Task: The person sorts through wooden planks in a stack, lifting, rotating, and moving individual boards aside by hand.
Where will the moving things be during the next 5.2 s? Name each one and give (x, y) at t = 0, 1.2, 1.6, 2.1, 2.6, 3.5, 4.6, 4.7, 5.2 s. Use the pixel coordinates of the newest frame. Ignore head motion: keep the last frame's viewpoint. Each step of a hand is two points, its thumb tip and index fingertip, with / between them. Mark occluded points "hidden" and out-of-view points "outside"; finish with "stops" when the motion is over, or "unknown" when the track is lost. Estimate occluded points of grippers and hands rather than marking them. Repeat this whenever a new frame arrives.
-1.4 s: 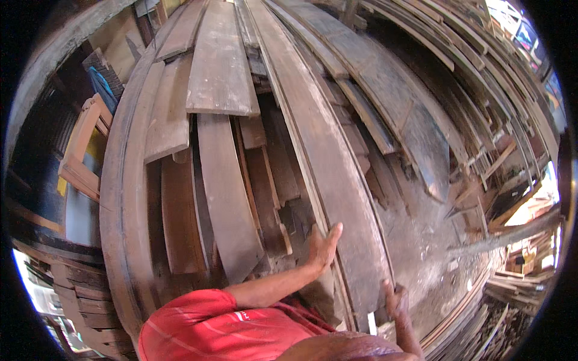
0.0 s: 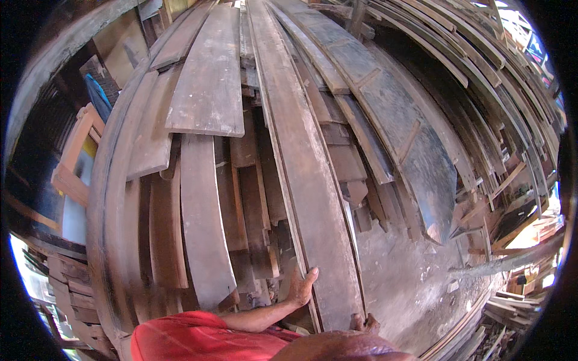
long grooved plank with one white face: (304, 162) (291, 200) (281, 207) (280, 199) (277, 197) (314, 166) (330, 183) (329, 179) (335, 170)
left hand: (318, 270)/(310, 258) (268, 267)/(290, 267) (289, 286)/(317, 294) (299, 285)/(331, 296) (316, 279)/(348, 287) (335, 297)/(327, 290) (301, 273)/(321, 282) (297, 258)/(318, 264) (333, 219)/(333, 214)
right hand: (354, 315)/(362, 323) (326, 339)/(340, 343) (290, 348)/(322, 336) (284, 353)/(297, 334) outside/(307, 359) (372, 325)/(381, 317) outside/(364, 352) outside/(367, 354) (425, 350)/(417, 338)

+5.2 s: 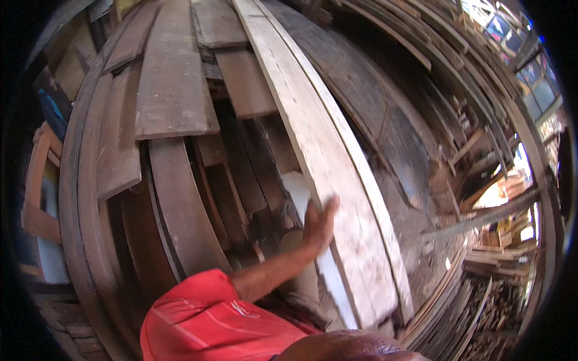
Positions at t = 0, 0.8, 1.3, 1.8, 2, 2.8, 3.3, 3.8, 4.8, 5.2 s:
long grooved plank with one white face: (325, 149) (444, 156) (406, 112) (428, 157) stops
narrow brown plank with splintered end: (70, 162) (70, 162) (70, 162) (70, 162) (70, 162) (73, 278) (106, 326) (249, 185) (242, 201) (263, 176)
left hand: (337, 196)/(330, 192) (253, 178)/(234, 162) (183, 222)/(151, 211) (167, 268)/(138, 254) (122, 347)/(105, 345) unknown
right hand: (438, 299)/(425, 292) (447, 236)/(456, 230) (459, 215)/(460, 219) (417, 229)/(422, 226) (314, 249)/(313, 241) (222, 291)/(218, 283) (199, 291)/(146, 285) (379, 293)/(327, 274) (298, 273)/(310, 251) (315, 258)/(301, 260)

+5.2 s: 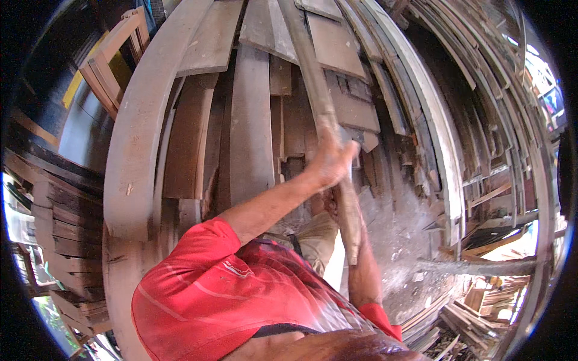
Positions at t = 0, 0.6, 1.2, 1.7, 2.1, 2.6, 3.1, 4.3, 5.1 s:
narrow brown plank with splintered end: (322, 104) (335, 103) (316, 95) (270, 87) (262, 97) (256, 116) (261, 112) (263, 105) (262, 111)
left hand: (351, 143)/(330, 119) (312, 189)/(307, 183) (323, 185)/(317, 192) (249, 165)/(258, 171) (241, 167)/(248, 171) (235, 163)/(244, 164) (242, 164)/(250, 165) (251, 166)/(259, 167) (250, 167)/(255, 168)
right hand: (340, 174)/(326, 180) (368, 273)/(357, 270) (352, 181)/(338, 180) (271, 180)/(280, 176) (260, 182)/(260, 178) (259, 181)/(260, 175) (265, 183)/(264, 178) stops

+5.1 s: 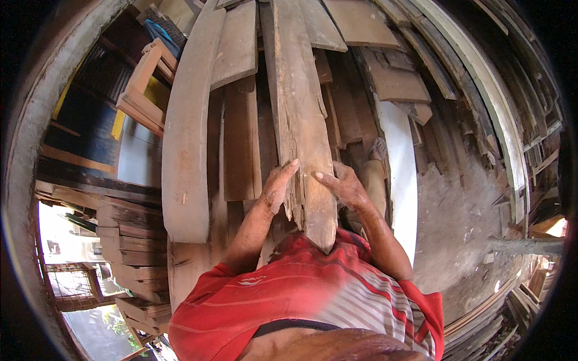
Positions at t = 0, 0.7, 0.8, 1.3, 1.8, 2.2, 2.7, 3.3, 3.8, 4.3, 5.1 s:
narrow brown plank with splintered end: (300, 104) (303, 95) (302, 94) (309, 81) (310, 76) (309, 81) (317, 89) (398, 58) (372, 62) (353, 65) (380, 72)
left hand: (297, 161)/(305, 161) (297, 159)/(304, 159) (297, 160)/(304, 159) (315, 165)/(322, 173) (316, 173)/(320, 189) (310, 175)/(309, 185) (309, 152)/(322, 151) (455, 166)/(450, 161) (406, 191)/(399, 190) (358, 194)/(348, 198) (389, 170)/(388, 177)
right hand: (318, 175)/(318, 171) (319, 170)/(318, 165) (320, 173)/(318, 168) (341, 175)/(345, 177) (340, 181)/(342, 186) (333, 183)/(335, 186) (346, 164)/(357, 170) (459, 164)/(465, 175) (417, 177)/(426, 188) (375, 189)/(385, 198) (419, 184)/(422, 184)

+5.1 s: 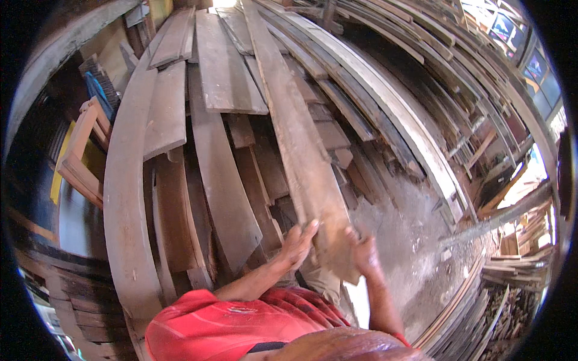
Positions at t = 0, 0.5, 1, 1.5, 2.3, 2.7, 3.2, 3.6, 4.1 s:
long grooved plank with one white face: (399, 108) (399, 108) (417, 125) (417, 114) (425, 117) stops
narrow brown plank with splintered end: (298, 135) (368, 123) (409, 139) (396, 116) (399, 126) (405, 121) (412, 126) (398, 118) (364, 101)
left hand: (317, 223)/(318, 228) (403, 200)/(400, 206) (400, 193)/(400, 195) (395, 204)/(396, 208) (382, 209)/(372, 220) (412, 187)/(402, 203) (420, 185)/(402, 197) (412, 188)/(396, 202) (141, 226)/(134, 228)
right hand: (348, 228)/(351, 227) (434, 212)/(446, 206) (451, 189)/(461, 187) (450, 190)/(455, 188) (454, 188)/(457, 194) (493, 232)/(484, 217) (415, 218)/(427, 202) (431, 204)/(433, 192) (430, 200)/(436, 192)

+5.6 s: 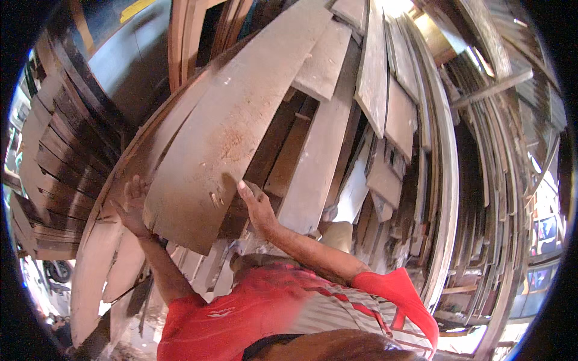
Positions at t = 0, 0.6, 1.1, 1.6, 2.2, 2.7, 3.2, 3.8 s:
wide smooth gray-brown plank: (239, 108) (235, 103) (268, 99) (220, 133) (324, 118) (353, 183) (380, 188) (373, 192)
left hand: (114, 198)/(131, 179) (123, 200)/(141, 169) (115, 264)/(143, 186) (85, 214)/(79, 199) (118, 247)/(152, 250) outside/(294, 311) (367, 331)/(369, 310) (340, 218)/(342, 184)
right hand: (240, 185)/(238, 182) (224, 168)/(218, 166) (212, 187)/(207, 180) (286, 204)/(299, 169) (269, 216)/(253, 206) (313, 224)/(312, 216) (351, 253)/(344, 220) (380, 269)/(358, 255)

